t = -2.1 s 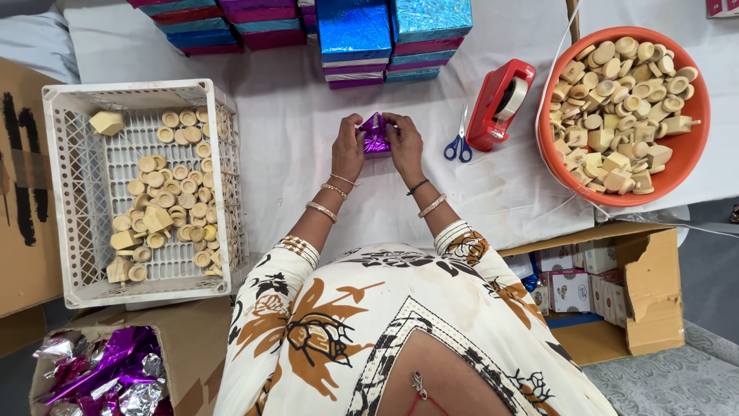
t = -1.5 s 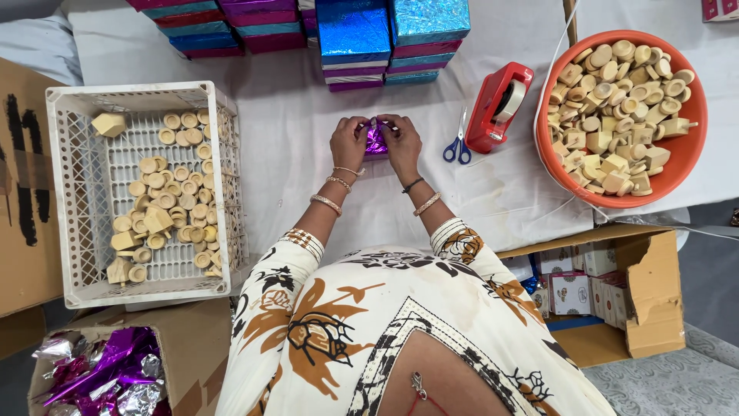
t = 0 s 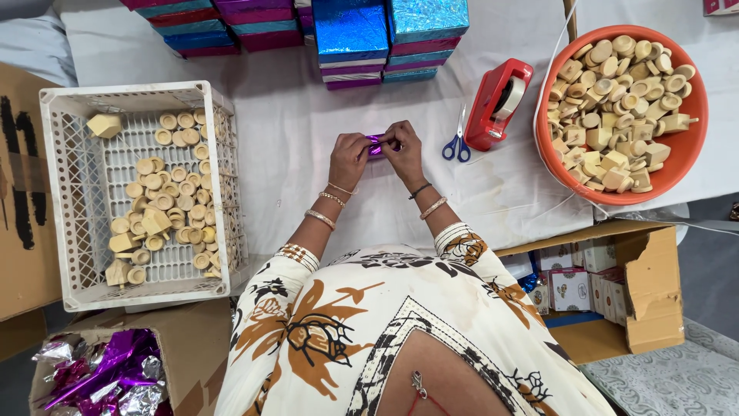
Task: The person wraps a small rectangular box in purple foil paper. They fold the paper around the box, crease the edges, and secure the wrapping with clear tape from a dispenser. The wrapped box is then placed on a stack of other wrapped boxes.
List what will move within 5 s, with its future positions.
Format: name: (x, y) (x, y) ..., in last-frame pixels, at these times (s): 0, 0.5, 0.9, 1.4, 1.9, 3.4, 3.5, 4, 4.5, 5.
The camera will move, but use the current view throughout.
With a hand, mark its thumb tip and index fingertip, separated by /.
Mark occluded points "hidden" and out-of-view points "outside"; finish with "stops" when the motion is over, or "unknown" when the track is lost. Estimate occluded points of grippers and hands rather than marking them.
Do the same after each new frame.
left hand: (367, 147)/(368, 141) (368, 149)/(369, 136) (365, 150)/(370, 144) (360, 157)/(369, 147) (361, 160)/(376, 143) (357, 159)/(381, 145) stops
right hand: (383, 143)/(383, 139) (383, 144)/(385, 140) (383, 145)/(384, 140) (386, 155)/(386, 145) (387, 154)/(385, 145) (509, 129)/(507, 131) (507, 132)/(506, 133) (496, 144)/(498, 145) (420, 150)/(424, 148) (389, 142)/(395, 139)

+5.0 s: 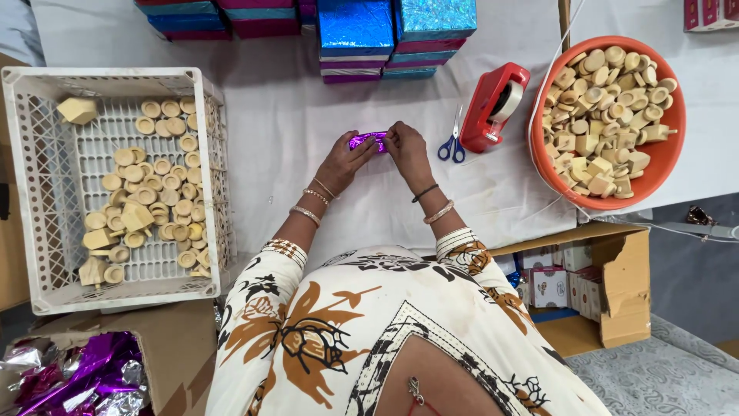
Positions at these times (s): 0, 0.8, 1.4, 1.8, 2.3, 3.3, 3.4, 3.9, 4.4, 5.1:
small box wrapped in purple foil: (372, 143) (377, 143) (374, 141) (368, 144) (363, 144) (374, 132) (374, 132) (374, 129) (373, 130) (372, 137)
left hand: (353, 158)/(376, 144) (355, 156)/(362, 140) (360, 148)/(359, 137) (361, 148)/(364, 135) (358, 146)/(361, 134) (358, 152)/(362, 137) (356, 150)/(360, 135) stops
right hand: (385, 138)/(391, 136) (389, 141)/(401, 125) (387, 140)/(397, 127) (371, 149)/(369, 139) (370, 147)/(369, 139) (438, 143)/(446, 134) (479, 137)/(488, 135) (495, 132)/(496, 133) (502, 137)/(503, 138) (450, 169)/(451, 170)

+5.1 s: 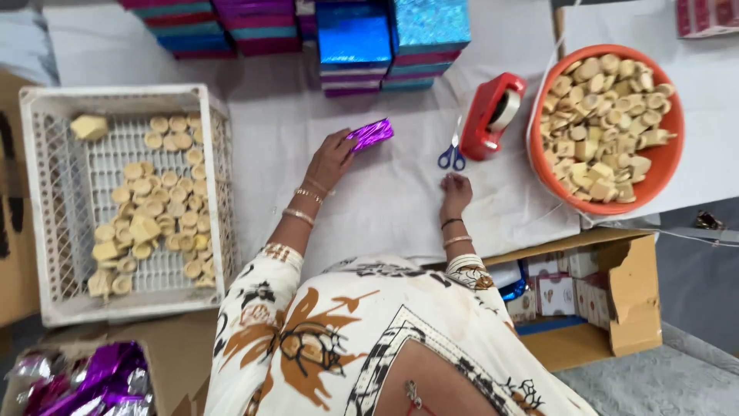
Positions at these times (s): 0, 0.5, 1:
right hand: (450, 167)/(452, 169) (365, 127)/(365, 123) (360, 129)/(372, 106)

